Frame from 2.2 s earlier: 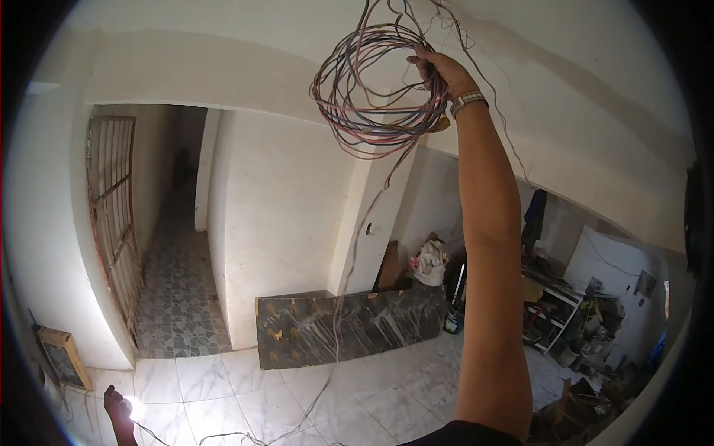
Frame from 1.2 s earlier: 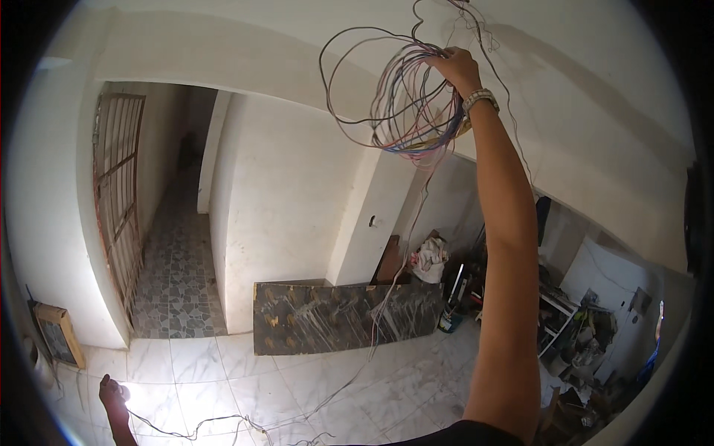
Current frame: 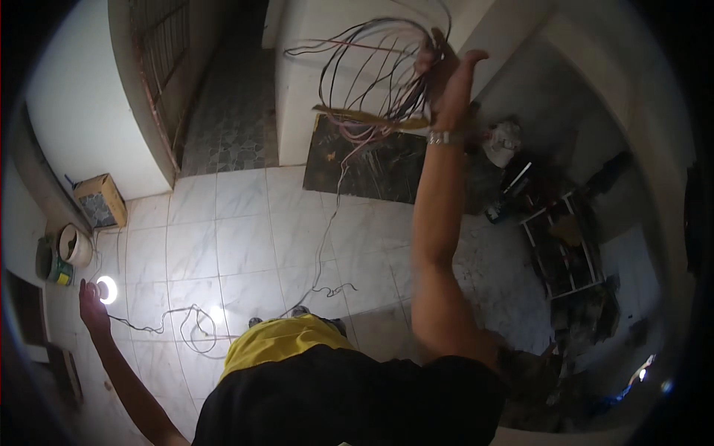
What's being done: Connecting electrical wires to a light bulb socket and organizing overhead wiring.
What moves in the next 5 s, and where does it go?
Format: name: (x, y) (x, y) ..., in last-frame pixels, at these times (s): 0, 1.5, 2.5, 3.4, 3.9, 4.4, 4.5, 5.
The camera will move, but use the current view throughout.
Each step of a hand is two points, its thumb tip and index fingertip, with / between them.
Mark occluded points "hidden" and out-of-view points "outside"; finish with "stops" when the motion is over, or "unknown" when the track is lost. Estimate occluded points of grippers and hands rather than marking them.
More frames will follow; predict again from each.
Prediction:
coil of multicolored wires: (374, 78) (336, 208) (298, 233) (228, 271) (228, 271) (228, 271) (228, 271) hidden
lit light bulb in socket with cord: (104, 290) (90, 363) hidden (52, 332) (77, 369) hidden hidden hidden
short black wire piece: (334, 290) (334, 290) (334, 290) (186, 299) (164, 272) (69, 256) (28, 268) hidden
left hand: (94, 291)/(89, 283) (70, 364)/(65, 356) unknown
right hand: (477, 49)/(431, 31) (336, 190)/(342, 183) (310, 219)/(310, 225) (224, 321)/(229, 323) (195, 282)/(197, 284) (137, 263)/(138, 268) (98, 276)/(99, 278) (30, 285)/(32, 280)

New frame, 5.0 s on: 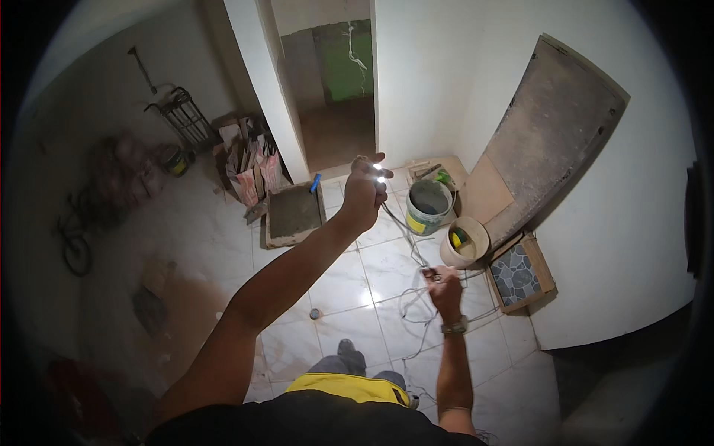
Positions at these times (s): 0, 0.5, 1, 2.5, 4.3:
lit light bulb in socket with cord: (377, 173) (348, 144) (332, 103) (322, 30) (304, 14)
short black wire piece: (431, 273) (439, 160) (382, 87) (364, 36) (287, 34)
left hand: (383, 170)/(385, 153) (356, 97)/(365, 108) (335, 71)/(337, 79) (333, 18)/(332, 18) outside
right hand: (425, 270)/(432, 272) (425, 153)/(432, 157) (371, 80)/(375, 81) (360, 34)/(363, 33) outside

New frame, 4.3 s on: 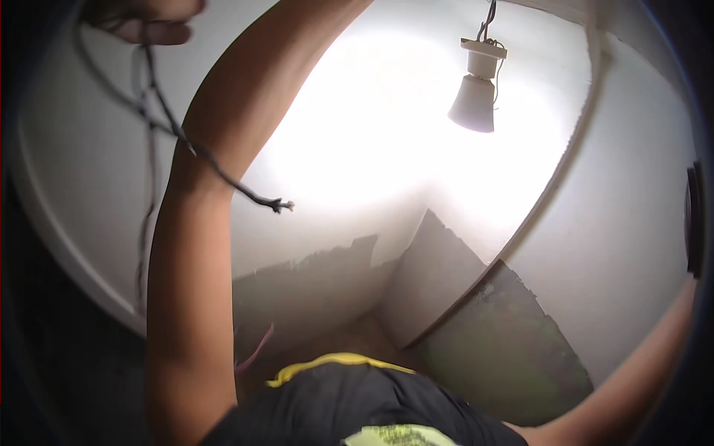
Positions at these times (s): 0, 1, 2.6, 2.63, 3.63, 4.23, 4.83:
lit light bulb in socket with cord: (475, 100) (457, 107) (468, 75) (469, 74) (476, 87) (462, 89) (446, 84)
short black wire piece: (195, 148) (435, 1) (553, 196) (550, 201) (546, 118) (564, 86) (537, 221)
left hand: outside outside outside outside outside outside/(391, 8) (380, 4)/(373, 20)
right hand: outside outside (508, 166)/(507, 180) (502, 180)/(502, 192) (477, 84)/(476, 92) (524, 59)/(519, 73) (531, 208)/(532, 222)

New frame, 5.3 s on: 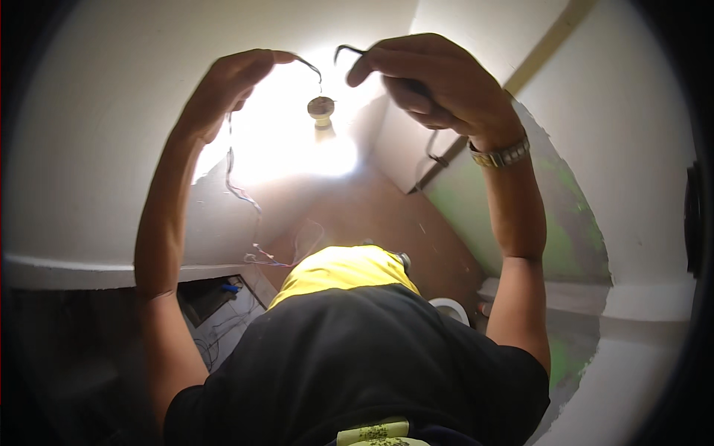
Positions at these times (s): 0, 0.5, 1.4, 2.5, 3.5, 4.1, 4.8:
lit light bulb in socket with cord: (324, 125) (308, 88) (330, 127) (317, 113) (352, 117) (374, 122) (344, 126)
short black wire piece: (385, 72) (377, 18) (398, 28) (405, 25) (359, 42) (391, 8) outside
left hand: (274, 57)/(286, 56) (243, 43)/(241, 70) (296, 74)/(282, 102) (318, 52)/(328, 57) (336, 55)/(326, 73) (341, 53)/(322, 65) (320, 45)/(333, 40)
right hand: (376, 49)/(357, 80) (389, 5)/(392, 38) (492, 6)/(490, 9) (433, 1)/(420, 11) outside outside outside

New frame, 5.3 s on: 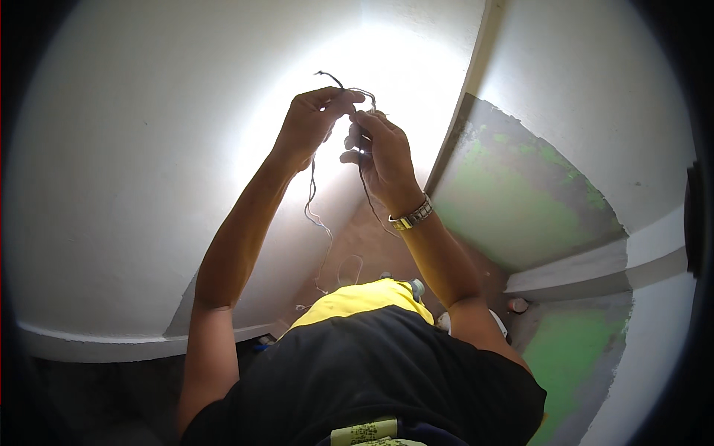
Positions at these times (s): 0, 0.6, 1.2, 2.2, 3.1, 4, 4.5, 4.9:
lit light bulb in socket with cord: (375, 120) (399, 136) (386, 179) (404, 186) (404, 182) (401, 170) (394, 172) (375, 155)
short black wire piece: (357, 128) (342, 133) (364, 131) (356, 139) (361, 130) (345, 125) stops
left hand: (354, 94)/(361, 95) (338, 88)/(332, 98) (354, 99)/(349, 110) (370, 103)/(366, 111) (365, 92)/(367, 107) (350, 85)/(353, 87) stops
right hand: (361, 109)/(351, 117) (352, 107)/(354, 88) (401, 119)/(393, 121) (378, 71)/(371, 78) (373, 97)/(365, 85) (369, 86)/(366, 85) (365, 80)/(357, 79) (359, 84)/(359, 72)

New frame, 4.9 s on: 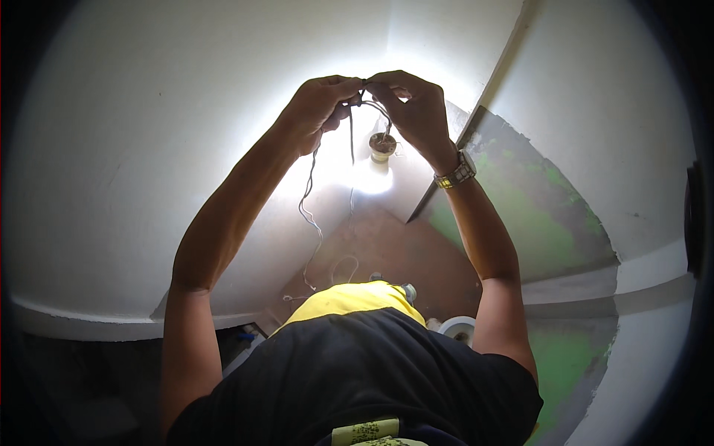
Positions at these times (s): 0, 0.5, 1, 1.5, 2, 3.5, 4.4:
lit light bulb in socket with cord: (380, 156) (395, 181) (382, 177) (384, 193) (389, 167) (389, 172) (386, 177)
short black wire piece: (351, 123) (351, 125) (345, 129) (341, 130) (337, 127) (349, 122) (361, 117)
left hand: (361, 79)/(363, 92) (368, 94)/(368, 79) (362, 96)/(367, 80) (361, 87)/(365, 79) (347, 87)/(349, 92) (362, 86)/(366, 79) (375, 81)/(380, 82)
right hand: (372, 84)/(373, 72) (383, 67)/(379, 68) (378, 60)/(374, 65) (373, 65)/(371, 74) (371, 93)/(367, 90) (372, 89)/(368, 92) (371, 53)/(367, 46)

